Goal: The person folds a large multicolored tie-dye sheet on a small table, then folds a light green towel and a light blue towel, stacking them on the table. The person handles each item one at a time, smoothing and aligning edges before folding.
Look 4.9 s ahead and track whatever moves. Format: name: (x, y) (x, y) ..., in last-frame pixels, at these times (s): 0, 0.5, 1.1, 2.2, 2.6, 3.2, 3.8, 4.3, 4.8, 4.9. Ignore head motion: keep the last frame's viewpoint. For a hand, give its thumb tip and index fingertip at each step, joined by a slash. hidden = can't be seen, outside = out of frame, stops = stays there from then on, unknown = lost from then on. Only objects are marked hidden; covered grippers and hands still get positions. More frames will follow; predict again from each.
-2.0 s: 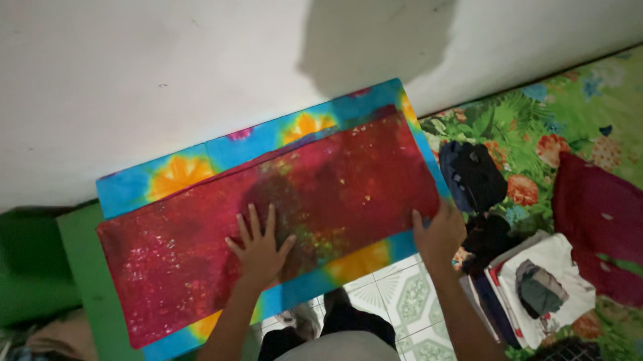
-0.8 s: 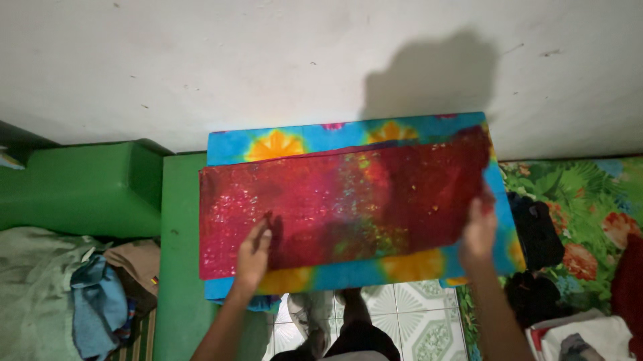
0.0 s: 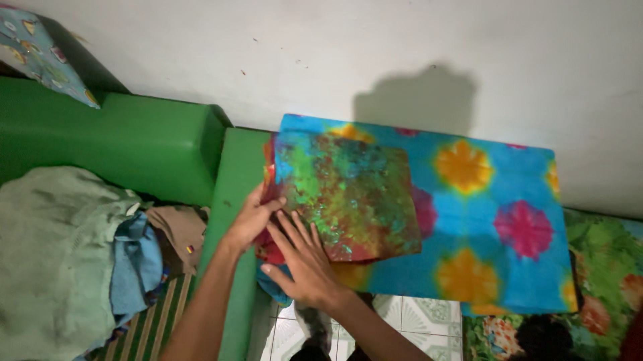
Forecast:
red and green tie-dye sheet: (342, 199) (333, 205) (329, 203) (371, 170) (426, 197) (429, 178) (433, 196) (427, 210) (432, 216) (436, 210)
left hand: (283, 203)/(281, 179) (272, 210)/(272, 194) (264, 207)/(260, 190) (276, 189)/(272, 181) (345, 208)/(327, 192) (437, 202)/(440, 172) (384, 184)/(359, 162) (383, 240)/(374, 211) (379, 240)/(364, 210) (376, 233)/(359, 205)
right hand: (265, 268)/(272, 223) (352, 240)/(372, 206) (406, 266)/(399, 232) (451, 180)/(444, 169) (504, 246)/(502, 232) (441, 212)/(444, 180) (482, 194)/(512, 174) (478, 244)/(503, 227) (487, 249)/(498, 231) (493, 240)/(497, 215)

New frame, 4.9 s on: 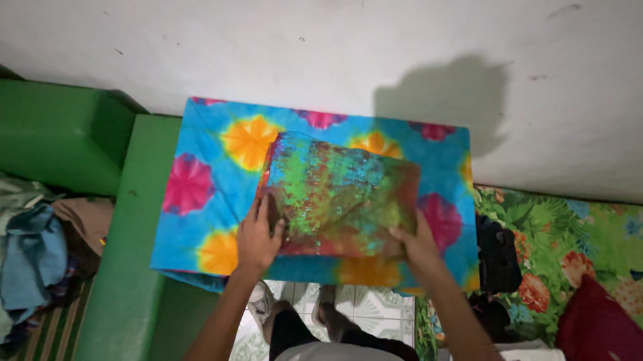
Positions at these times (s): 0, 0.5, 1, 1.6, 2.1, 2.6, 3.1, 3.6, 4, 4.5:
red and green tie-dye sheet: (340, 198) (371, 165) (372, 192) (375, 191) (395, 195) (362, 190) (372, 191) (376, 187) (370, 187) (361, 228)
left hand: (281, 222)/(264, 194) (287, 200)/(304, 202) (312, 221)/(308, 209) (316, 213)/(312, 211) (299, 151)/(315, 163) (333, 144)/(327, 141) (333, 150)/(340, 139) (379, 185)/(388, 185) (360, 185)/(375, 187) (322, 211)/(305, 190)
right hand: (390, 225)/(401, 201) (446, 192)/(445, 166) (426, 227)/(430, 219) (418, 215)/(420, 205) (457, 154)/(436, 160) (410, 152)/(412, 146) (438, 158)/(454, 138) (431, 143)/(426, 127) (430, 161)/(426, 149) (421, 265)/(406, 259)

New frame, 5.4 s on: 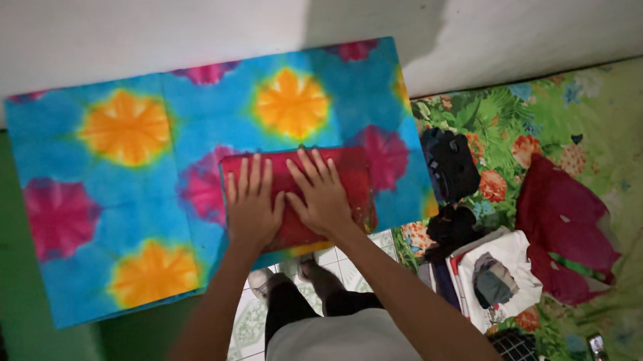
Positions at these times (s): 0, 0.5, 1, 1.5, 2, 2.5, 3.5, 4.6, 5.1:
red and green tie-dye sheet: (298, 198) (302, 193) (290, 194) (296, 196) (300, 195) (311, 182) (295, 179) (443, 247) (500, 338)
left hand: (282, 193)/(265, 160) (264, 191)/(230, 163) (265, 177)/(249, 146) (300, 177)/(287, 142) (314, 180)/(320, 153) (292, 176)/(262, 146) (258, 168)/(232, 151) (531, 324)/(524, 290) outside
right hand: (286, 194)/(288, 160) (349, 189)/(362, 152) (311, 177)/(317, 143) (335, 215)/(336, 182) (364, 221)/(367, 195) (349, 163)/(368, 137) (333, 170)/(349, 153) outside outside

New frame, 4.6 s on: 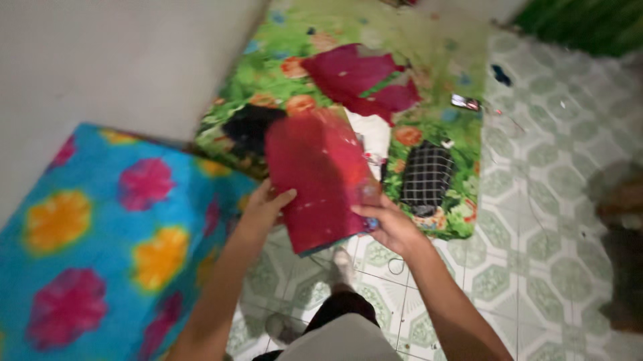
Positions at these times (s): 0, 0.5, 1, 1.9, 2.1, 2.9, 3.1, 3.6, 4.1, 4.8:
red and green tie-dye sheet: (321, 180) (430, 184) (398, 192) (398, 192) hidden hidden hidden hidden hidden hidden
left hand: (292, 192)/(287, 174) (384, 128)/(379, 114) (366, 124)/(365, 117) outside outside outside outside outside outside outside
right hand: (358, 210)/(356, 193) (461, 182)/(465, 172) (454, 188)/(455, 189) (141, 304)/(115, 299) outside outside outside outside outside outside

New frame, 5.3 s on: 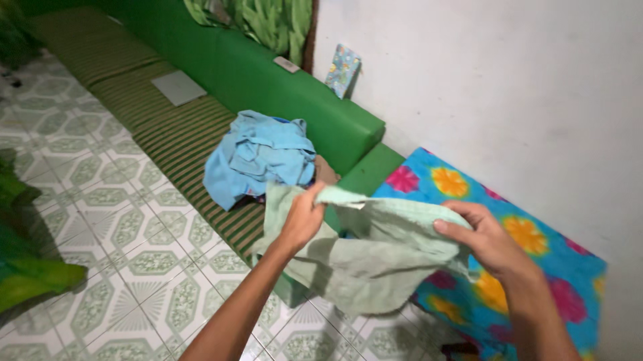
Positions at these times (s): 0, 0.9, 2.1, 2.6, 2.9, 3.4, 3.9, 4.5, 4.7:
light green towel: (362, 251) (489, 351) (488, 317) (524, 321) (524, 326) (529, 336) (516, 290) (498, 236) (463, 254)
left hand: (324, 201)/(333, 190) (391, 287)/(403, 271) (415, 203)/(416, 195) (399, 172)/(389, 170) (374, 166)/(374, 163) (356, 175)/(357, 166) (376, 123)/(376, 119) (434, 112)/(431, 97) (421, 157)/(412, 135)
right hand: (437, 228)/(434, 223) outside/(634, 314) outside outside outside outside outside outside outside

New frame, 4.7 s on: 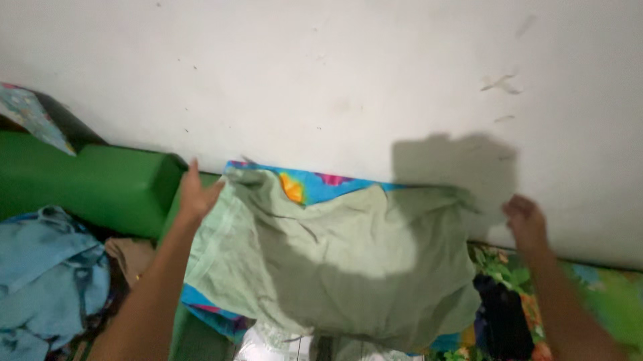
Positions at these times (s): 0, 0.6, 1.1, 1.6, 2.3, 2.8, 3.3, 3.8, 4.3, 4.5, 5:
light green towel: (332, 263) (336, 247) (331, 246) (342, 217) (352, 187) (338, 190) (325, 235) (329, 245) (335, 221) (333, 155) (330, 219)
left hand: (222, 183)/(194, 160) (212, 268)/(191, 262) (191, 245)/(196, 248) (174, 225)/(182, 224) (135, 138)/(158, 134) (129, 215)/(148, 200) (125, 273)/(135, 263) (164, 274)/(173, 281) (145, 191)/(170, 178) (68, 135)/(81, 122) (130, 248)/(145, 234)
right hand: (508, 207)/(514, 197) (471, 307)/(477, 317) (492, 293)/(482, 291) (564, 240)/(545, 230) outside/(631, 162) (551, 250)/(526, 238) (531, 295)/(517, 282) (530, 291)/(518, 286) (570, 214)/(537, 203) outside/(639, 149) (545, 273)/(519, 258)

